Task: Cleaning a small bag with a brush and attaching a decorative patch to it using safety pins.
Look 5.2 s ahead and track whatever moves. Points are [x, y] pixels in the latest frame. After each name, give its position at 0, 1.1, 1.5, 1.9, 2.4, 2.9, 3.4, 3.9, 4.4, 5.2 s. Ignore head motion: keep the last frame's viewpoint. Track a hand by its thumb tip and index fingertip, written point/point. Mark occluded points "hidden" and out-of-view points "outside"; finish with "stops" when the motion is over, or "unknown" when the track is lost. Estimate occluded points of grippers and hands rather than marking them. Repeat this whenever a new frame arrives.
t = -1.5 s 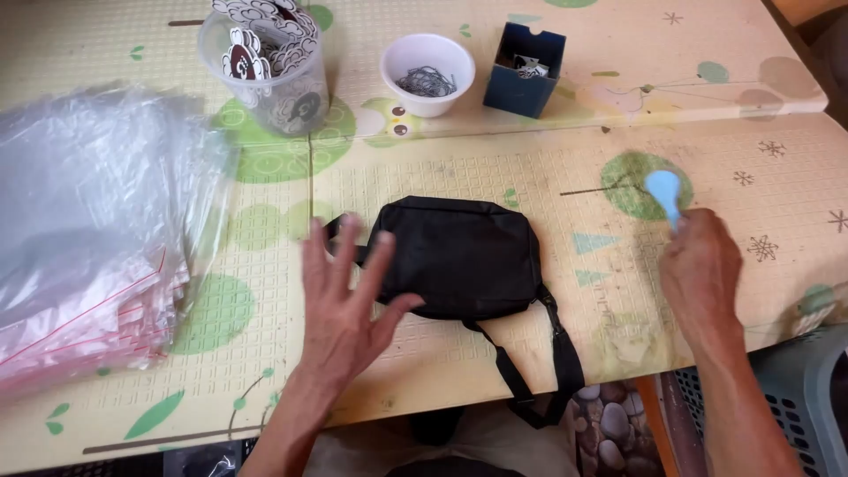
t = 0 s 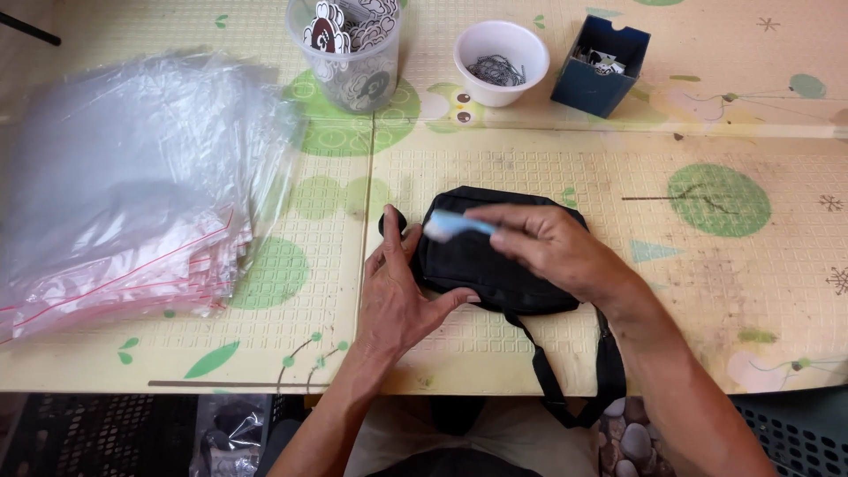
light blue brush: [465, 225] [521, 278] [536, 309] [555, 247] [592, 312] [591, 272] [489, 283] [664, 308] [496, 332] [522, 302]
left hand: [479, 295]/[383, 206] [482, 299]/[442, 236] [484, 297]/[439, 237] [485, 299]/[436, 238] [487, 298]/[438, 237] [484, 295]/[435, 238] [476, 317]/[416, 233] [474, 304]/[418, 238] [471, 267]/[442, 268] [472, 251]/[454, 259]
right hand: [498, 237]/[470, 215] [543, 289]/[515, 272] [564, 312]/[530, 297] [586, 261]/[558, 236] [621, 317]/[585, 303] [619, 296]/[597, 265] [506, 318]/[497, 275] [666, 347]/[672, 303] [485, 352]/[515, 324] [534, 326]/[527, 302]

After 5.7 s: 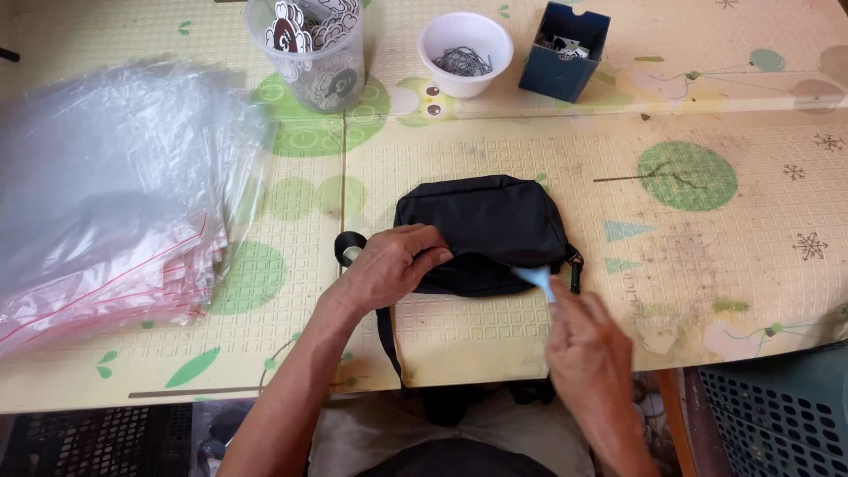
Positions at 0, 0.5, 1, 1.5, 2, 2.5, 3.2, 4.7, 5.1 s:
light blue brush: [543, 282] [531, 286] [540, 292] [601, 275] [441, 242] [403, 273] [395, 286] [407, 307] [414, 294]
left hand: [446, 253]/[439, 255] [444, 242]/[427, 253] [445, 244]/[431, 254] [442, 282]/[398, 237] [380, 306]/[353, 265] [363, 300]/[349, 283] [381, 305]/[353, 286] [401, 320]/[355, 309] [379, 316]/[374, 297]
right hand: [559, 316]/[553, 276] [541, 324]/[537, 285] [554, 334]/[539, 290] [612, 307]/[610, 273] [462, 265]/[444, 238] [428, 298]/[409, 272] [423, 311]/[403, 280] [438, 328]/[414, 300] [442, 321]/[422, 288]

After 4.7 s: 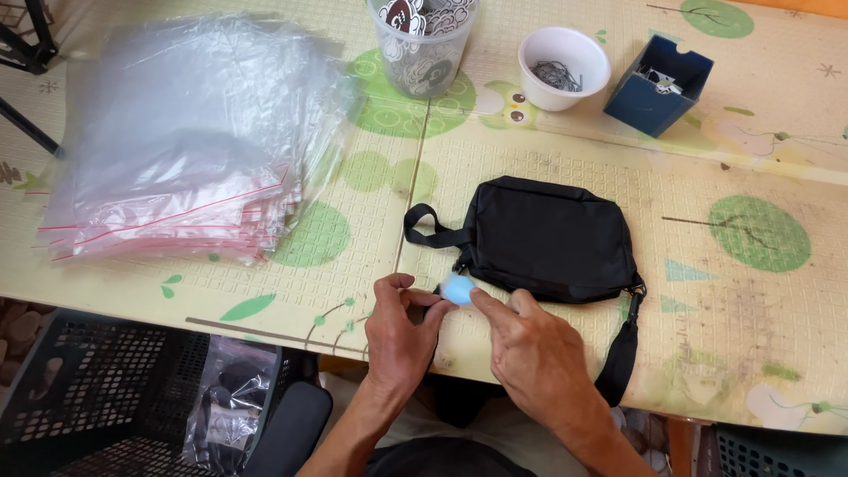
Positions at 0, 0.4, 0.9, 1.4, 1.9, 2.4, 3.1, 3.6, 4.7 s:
light blue brush: [465, 294] [482, 282] [462, 289] [477, 263] [465, 283] [667, 303] [675, 312] [703, 312] [658, 297]
left hand: [452, 306]/[412, 286] [439, 297]/[437, 277] [422, 280]/[417, 265] [414, 273]/[435, 265] [411, 270]/[429, 261] [598, 319]/[600, 298] [657, 331]/[629, 327] [623, 298]/[610, 299] [596, 275]/[594, 281]
right hand: [492, 322]/[474, 289] [503, 314]/[492, 278] [482, 323]/[471, 285] [493, 294]/[488, 262] [483, 304]/[469, 276] [680, 338]/[677, 300] [687, 341]/[680, 310] [711, 343]/[711, 310] [671, 333]/[667, 296]

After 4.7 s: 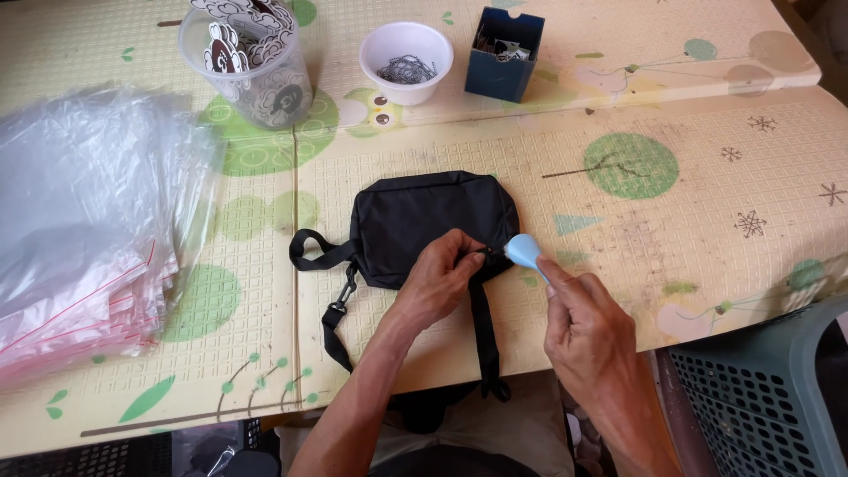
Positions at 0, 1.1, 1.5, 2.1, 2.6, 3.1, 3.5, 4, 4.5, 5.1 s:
light blue brush: [533, 261] [560, 275] [574, 275] [571, 273] [588, 277] [598, 275] [548, 253] [489, 178] [487, 177] [376, 218]
left hand: [479, 256]/[481, 261] [508, 289]/[537, 270] [519, 264]/[551, 255] [532, 253]/[547, 250] [519, 258]/[544, 244] [535, 287]/[526, 218] [515, 301]/[513, 259] [456, 249]/[442, 240] [384, 217]/[390, 208] [416, 249]/[402, 237]
right hand: [553, 292]/[540, 258] [598, 309]/[570, 277] [617, 321]/[582, 279] [595, 319]/[576, 280] [613, 317]/[595, 277] [616, 307]/[605, 273] [565, 272]/[548, 247] [497, 198]/[491, 172] [493, 202]/[490, 176] [398, 224]/[372, 211]

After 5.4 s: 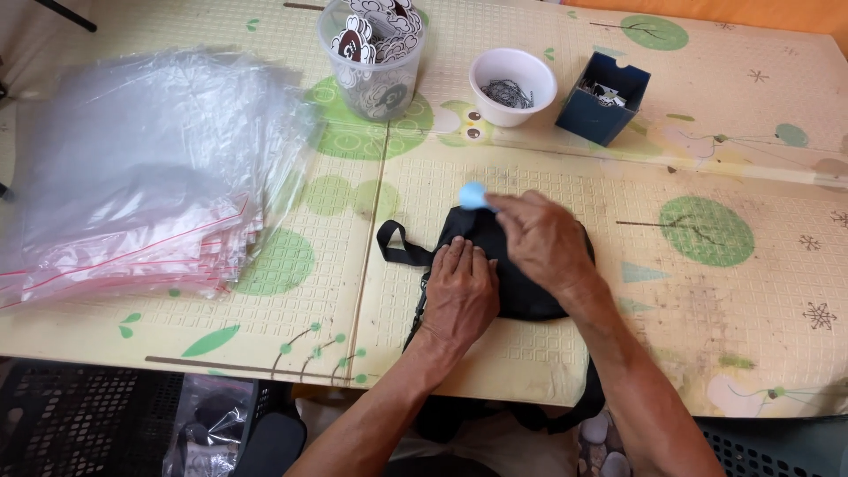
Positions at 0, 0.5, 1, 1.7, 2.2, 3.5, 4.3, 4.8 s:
small black shoulder bag: [510, 261] [513, 257] [514, 258] [509, 255] [627, 244] [512, 241] stops
light blue brush: [484, 201] [619, 225] [604, 212] [671, 300] [697, 294] [468, 254] [582, 212] [576, 231]
left hand: [497, 260]/[480, 248] [545, 236]/[536, 202] [552, 214]/[539, 226] [606, 245]/[557, 235] [696, 290]/[680, 268] [456, 273]/[430, 225] [458, 271]/[443, 239] [466, 281]/[441, 236]
right hand: [498, 216]/[483, 201] [603, 256]/[630, 219] [616, 230]/[609, 207] [701, 320]/[678, 300] [682, 310]/[669, 318] [493, 256]/[468, 254] [591, 230]/[585, 210] [600, 246]/[577, 224]

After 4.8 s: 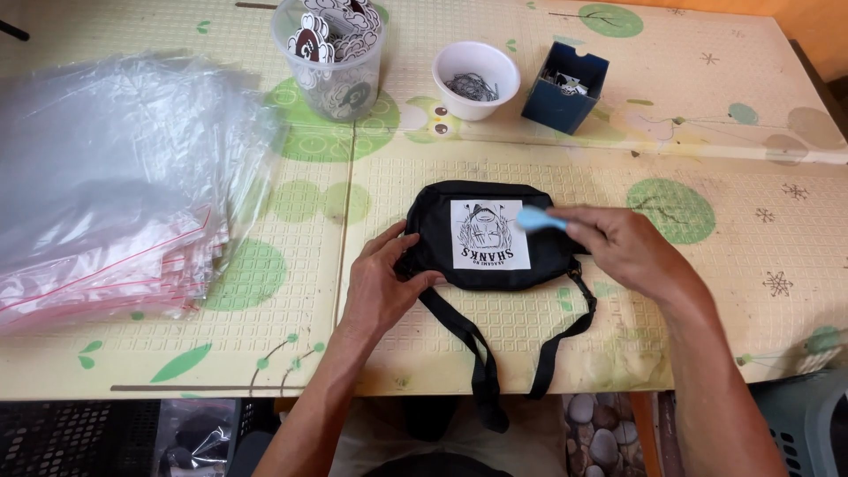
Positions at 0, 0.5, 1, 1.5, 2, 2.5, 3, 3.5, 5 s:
light blue brush: [547, 221] [565, 206] [507, 278] [470, 254] [467, 230] [464, 195] [446, 267] [652, 279] [502, 293]
left hand: [443, 279]/[415, 236] [444, 277]/[414, 235] [444, 277]/[414, 234] [436, 272]/[409, 227] [434, 274]/[409, 226] [432, 275]/[408, 226] [431, 275]/[408, 227] [435, 282]/[435, 237] [439, 241]/[432, 250]
right hand: [571, 234]/[547, 214] [587, 219]/[567, 206] [528, 271]/[503, 268] [503, 256]/[477, 248] [488, 243]/[465, 233] [482, 206]/[464, 189] [470, 287]/[445, 266] [657, 317]/[662, 277] [517, 332]/[513, 291]

